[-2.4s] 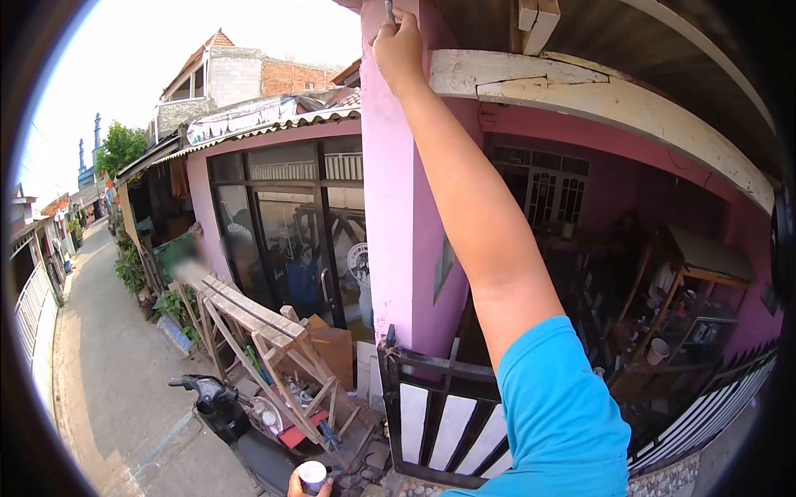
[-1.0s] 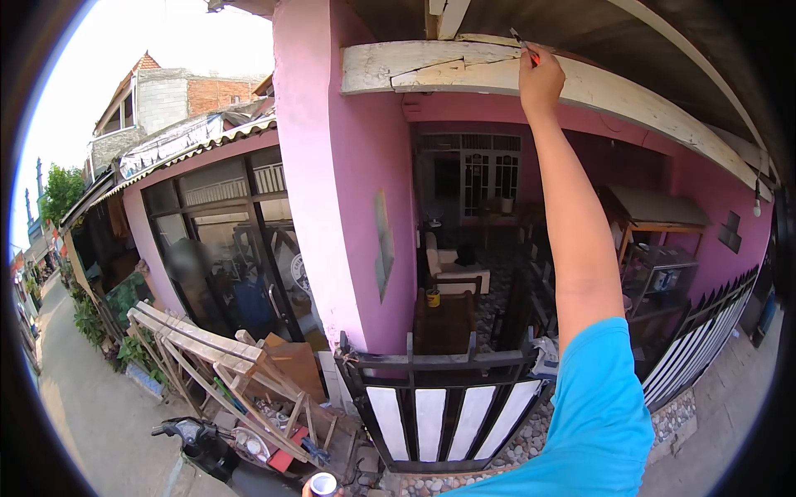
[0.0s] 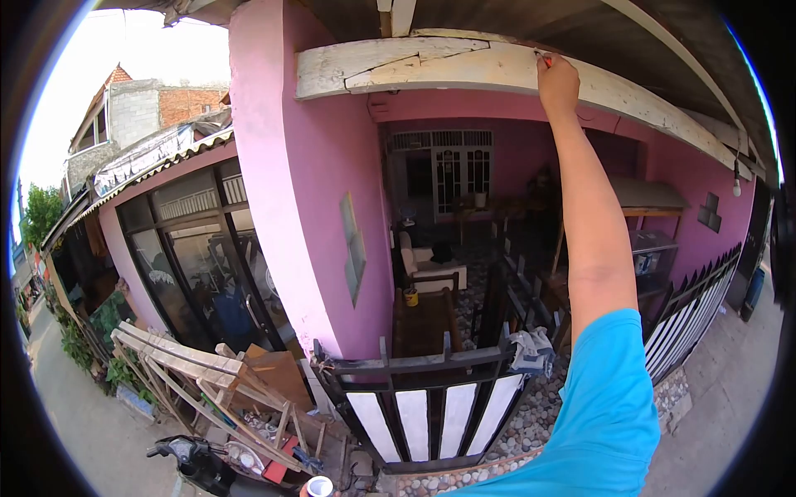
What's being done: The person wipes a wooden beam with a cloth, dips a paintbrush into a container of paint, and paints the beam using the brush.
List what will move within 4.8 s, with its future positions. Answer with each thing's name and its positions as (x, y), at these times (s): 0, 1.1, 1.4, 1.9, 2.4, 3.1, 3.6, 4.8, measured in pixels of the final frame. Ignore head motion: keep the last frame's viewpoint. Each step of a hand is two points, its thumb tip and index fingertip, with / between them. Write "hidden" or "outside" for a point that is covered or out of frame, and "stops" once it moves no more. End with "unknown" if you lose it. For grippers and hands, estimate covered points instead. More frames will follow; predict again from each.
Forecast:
paintbrush with orange-tipped handle: (545, 60) (472, 50) (533, 58) (470, 65) (568, 68) (553, 79) (482, 80) hidden
right hand: (542, 55)/(548, 57) (470, 48)/(477, 51) (538, 55)/(541, 65) (464, 63)/(469, 65) (569, 65)/(574, 71) (560, 76)/(563, 84) (485, 78)/(491, 80) (488, 75)/(484, 82)

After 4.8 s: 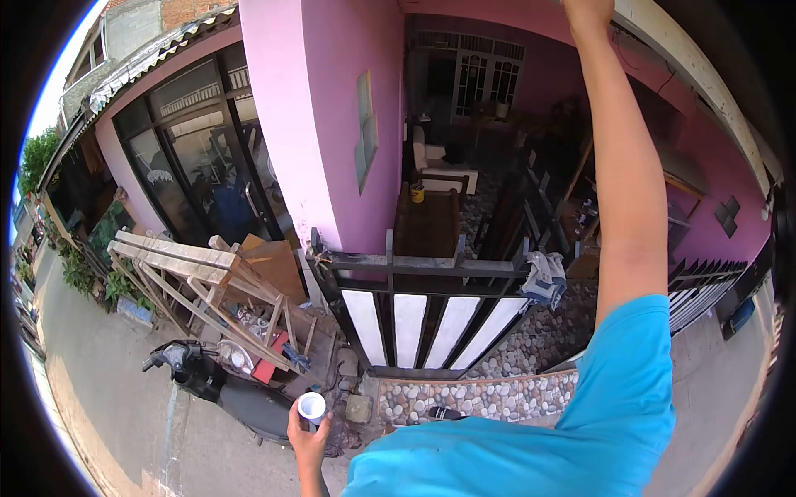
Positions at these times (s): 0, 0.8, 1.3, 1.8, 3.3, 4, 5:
paintbrush with orange-tipped handle: hidden (388, 283) (323, 357) (318, 359) (359, 328) (413, 222) outside
small cup of white paint: (311, 409) (323, 380) (324, 382) (326, 380) (316, 356) (310, 366) (293, 412)
left hand: (330, 416)/(305, 398) (337, 389)/(310, 367) (338, 391)/(312, 368) (341, 391)/(315, 367) (334, 367)/(304, 341) (331, 376)/(301, 353) (310, 420)/(283, 401)
right hand: outside (406, 259)/(401, 266) (321, 352)/(328, 347) (315, 356)/(322, 353) (391, 319)/(380, 322) (452, 238)/(444, 223) outside

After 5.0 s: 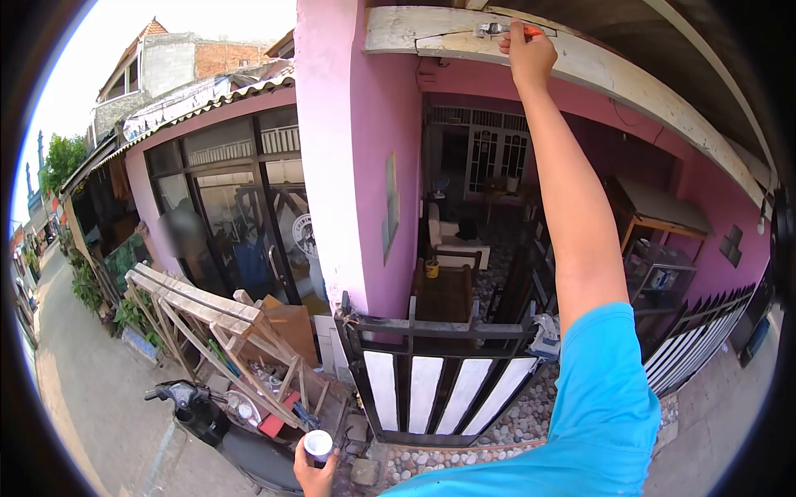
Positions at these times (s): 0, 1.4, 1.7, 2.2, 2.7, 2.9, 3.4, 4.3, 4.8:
paintbrush with orange-tipped handle: (506, 29) (520, 26) (549, 48) (498, 45) (563, 58) (492, 55) (484, 54) (527, 61) (468, 32)
right hand: (515, 20)/(509, 33) (530, 19)/(524, 29) (554, 38)/(554, 51) (502, 39)/(506, 46) (559, 51)/(563, 56) (483, 50)/(492, 51) (499, 48)/(492, 55) (543, 57)/(535, 64) (471, 22)/(471, 33)

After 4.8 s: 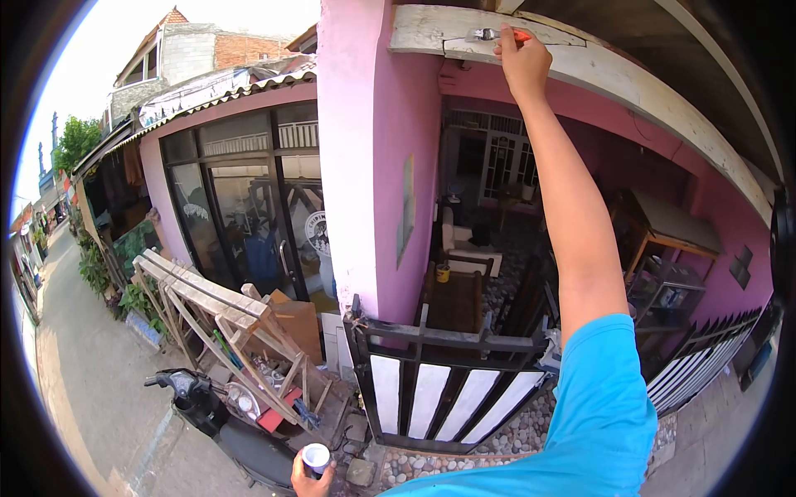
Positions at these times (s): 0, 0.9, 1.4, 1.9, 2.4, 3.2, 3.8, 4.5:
paintbrush with orange-tipped handle: (499, 35) (546, 51) (545, 44) (522, 40) (521, 45) (543, 44) (558, 44) (525, 36)
right hand: (503, 25)/(502, 37) (551, 39)/(547, 49) (550, 34)/(546, 49) (516, 24)/(524, 32) (507, 26)/(513, 28) (517, 27)/(518, 39) (567, 35)/(562, 47) (523, 32)/(530, 38)

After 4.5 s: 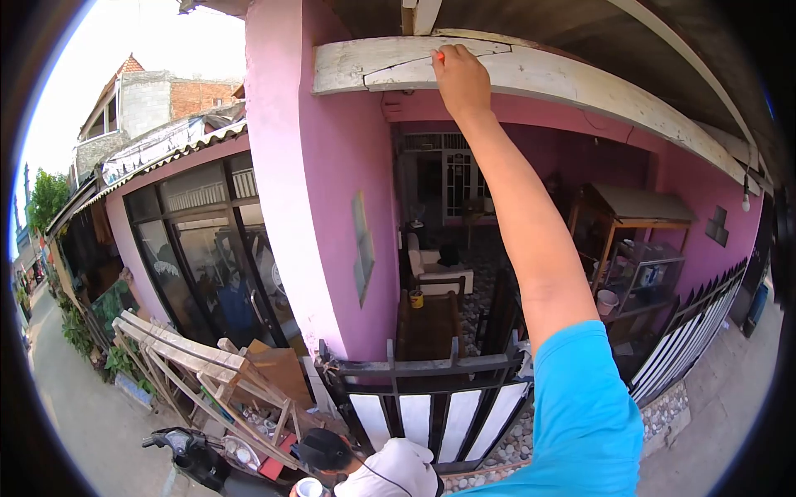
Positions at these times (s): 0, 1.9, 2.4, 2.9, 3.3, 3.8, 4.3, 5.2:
paintbrush with orange-tipped handle: (439, 56) hidden hidden (552, 98) (594, 116) (600, 291) (571, 389) (584, 457)
small cup of white paint: (310, 488) hidden hidden hidden (353, 463) (365, 468) (388, 466) (431, 445)

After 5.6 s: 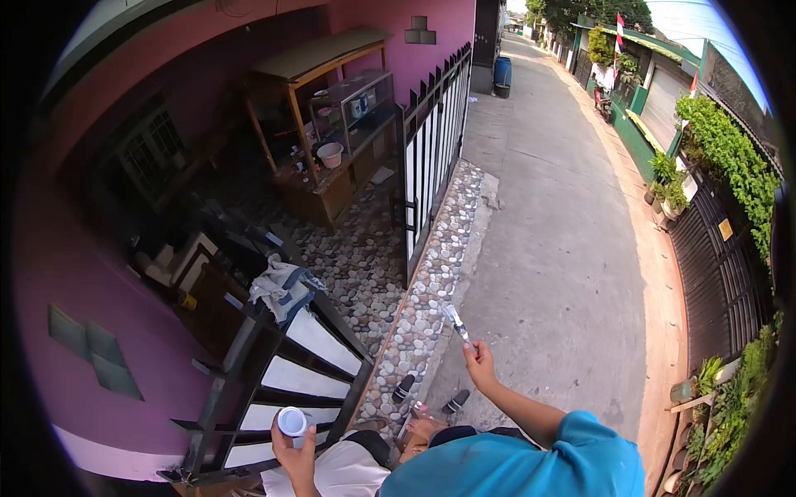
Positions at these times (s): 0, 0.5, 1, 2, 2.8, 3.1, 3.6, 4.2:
paintbrush with orange-tipped handle: (463, 332) (479, 323) (490, 337) (543, 380) (538, 367) (530, 362) (534, 364) (555, 381)
small cup of white paint: (292, 424) (320, 389) (357, 395) (435, 402) (418, 406) (413, 402) (422, 393) (443, 387)
left hand: (313, 430)/(283, 414) (339, 397)/(312, 378) (374, 406)/(349, 382) (452, 417)/(434, 387) (434, 418)/(412, 392) (429, 414)/(406, 388) (439, 405)/(419, 380) (457, 402)/(442, 374)
right hand: (464, 346)/(468, 347) (481, 339)/(485, 340) (493, 353)/(495, 353) (542, 400)/(541, 394) (541, 382)/(540, 375) (532, 377)/(531, 372) (536, 379)/(535, 376) (553, 396)/(553, 393)

